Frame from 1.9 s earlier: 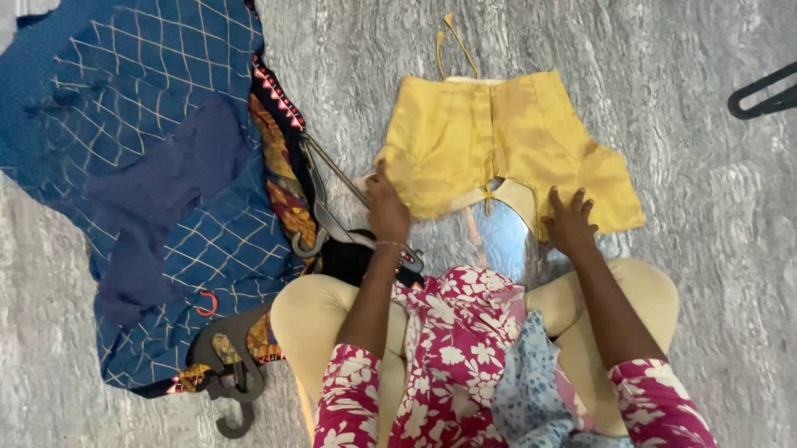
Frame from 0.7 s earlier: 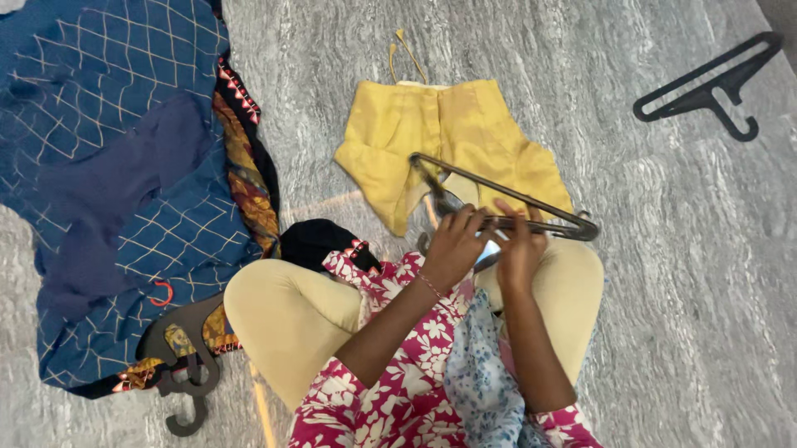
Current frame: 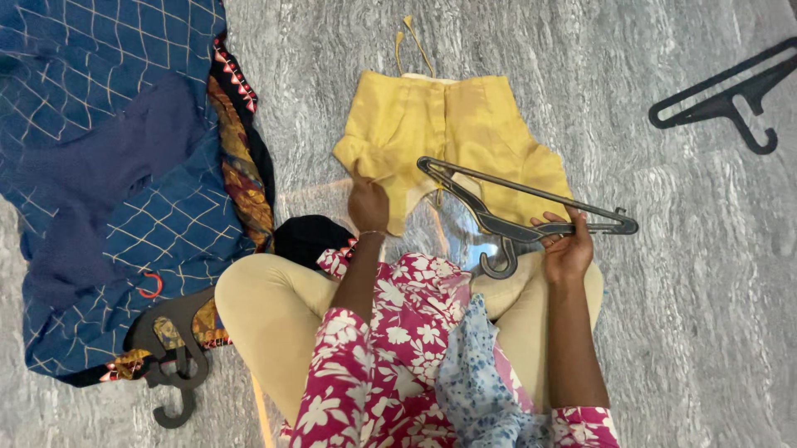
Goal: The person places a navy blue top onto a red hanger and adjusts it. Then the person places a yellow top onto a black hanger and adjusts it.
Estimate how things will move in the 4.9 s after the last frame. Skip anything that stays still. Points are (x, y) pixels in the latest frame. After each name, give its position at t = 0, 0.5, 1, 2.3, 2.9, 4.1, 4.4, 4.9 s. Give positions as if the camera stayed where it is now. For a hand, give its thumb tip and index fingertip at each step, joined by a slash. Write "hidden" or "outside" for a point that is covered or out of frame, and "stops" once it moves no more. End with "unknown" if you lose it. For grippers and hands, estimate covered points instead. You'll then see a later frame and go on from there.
yellow top: (445, 134) (428, 145) (431, 149) (435, 155) (444, 151) (433, 156) stops
black plastic hanger: (518, 214) (499, 227) (489, 227) (436, 235) (470, 219) (412, 214) (411, 216) (405, 217)
left hand: (375, 187)/(357, 164) (304, 202)/(280, 205) (363, 210)/(356, 196) (376, 218)/(376, 217) (369, 207)/(370, 206) (419, 238)/(445, 218) (417, 239)/(445, 220) (408, 236)/(434, 224)
right hand: (587, 216)/(568, 205) (556, 209)/(537, 202) (547, 211)/(530, 203) (483, 220)/(470, 213) (524, 217)/(513, 210) (479, 226)/(484, 223) (463, 236)/(474, 232) (495, 220)/(497, 219)

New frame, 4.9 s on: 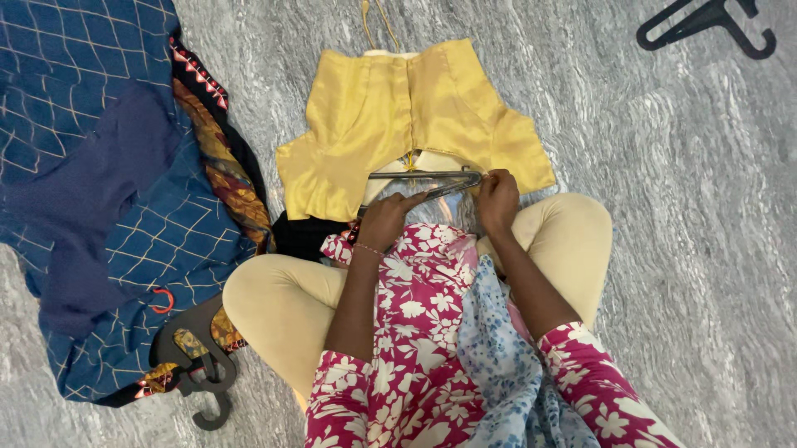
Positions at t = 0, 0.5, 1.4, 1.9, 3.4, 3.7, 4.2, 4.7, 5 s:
yellow top: (411, 122) (407, 123) (407, 128) (403, 114) (412, 123) (411, 117) (412, 233) (426, 204) (426, 204)
black plastic hanger: (391, 193) (397, 196) (412, 211) (407, 204) (423, 189) (421, 224) stops
left hand: (398, 211)/(424, 194) (407, 213)/(429, 196) (320, 189)/(307, 163) (350, 206)/(357, 186) (382, 209)/(391, 186) (377, 208)/(389, 186) (387, 298)/(394, 279) (384, 239)/(391, 220) (382, 236)/(388, 217)
right hand: (487, 177)/(490, 175) (461, 185)/(464, 182) (499, 163)/(512, 148) (415, 224)/(413, 197) (414, 205)/(415, 185) (477, 179)/(488, 154) (454, 281)/(447, 267) outside outside

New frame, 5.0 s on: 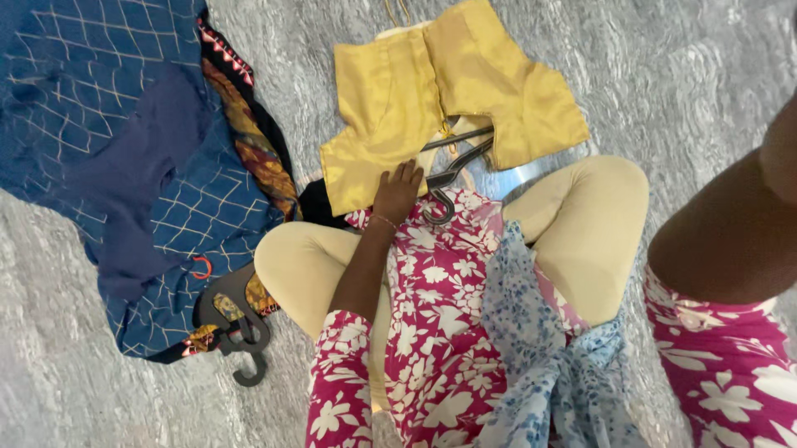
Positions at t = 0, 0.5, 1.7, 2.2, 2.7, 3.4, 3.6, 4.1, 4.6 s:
yellow top: (442, 102) (442, 102) (430, 98) (435, 95) (433, 81) (426, 81) (431, 94) (426, 103) (427, 111)
black plastic hanger: (448, 164) (448, 164) (448, 164) (448, 164) (448, 164) (439, 161) (439, 166) (430, 167) (432, 176)
left hand: (412, 188)/(417, 170) (416, 185)/(422, 167) (424, 202)/(422, 168) (369, 110)/(336, 90) (335, 76)/(330, 81) (462, 169)/(458, 154) (458, 171)/(458, 159) (460, 173)/(461, 151) (475, 172)/(464, 171)
right hand: (639, 374)/(570, 270) (490, 108)/(493, 93) (491, 171)/(472, 150) (529, 67)/(544, 46) (523, 29)/(524, 29) (482, 165)/(490, 149) (490, 158)/(489, 149) (466, 172)/(460, 164) (545, 125)/(553, 91)

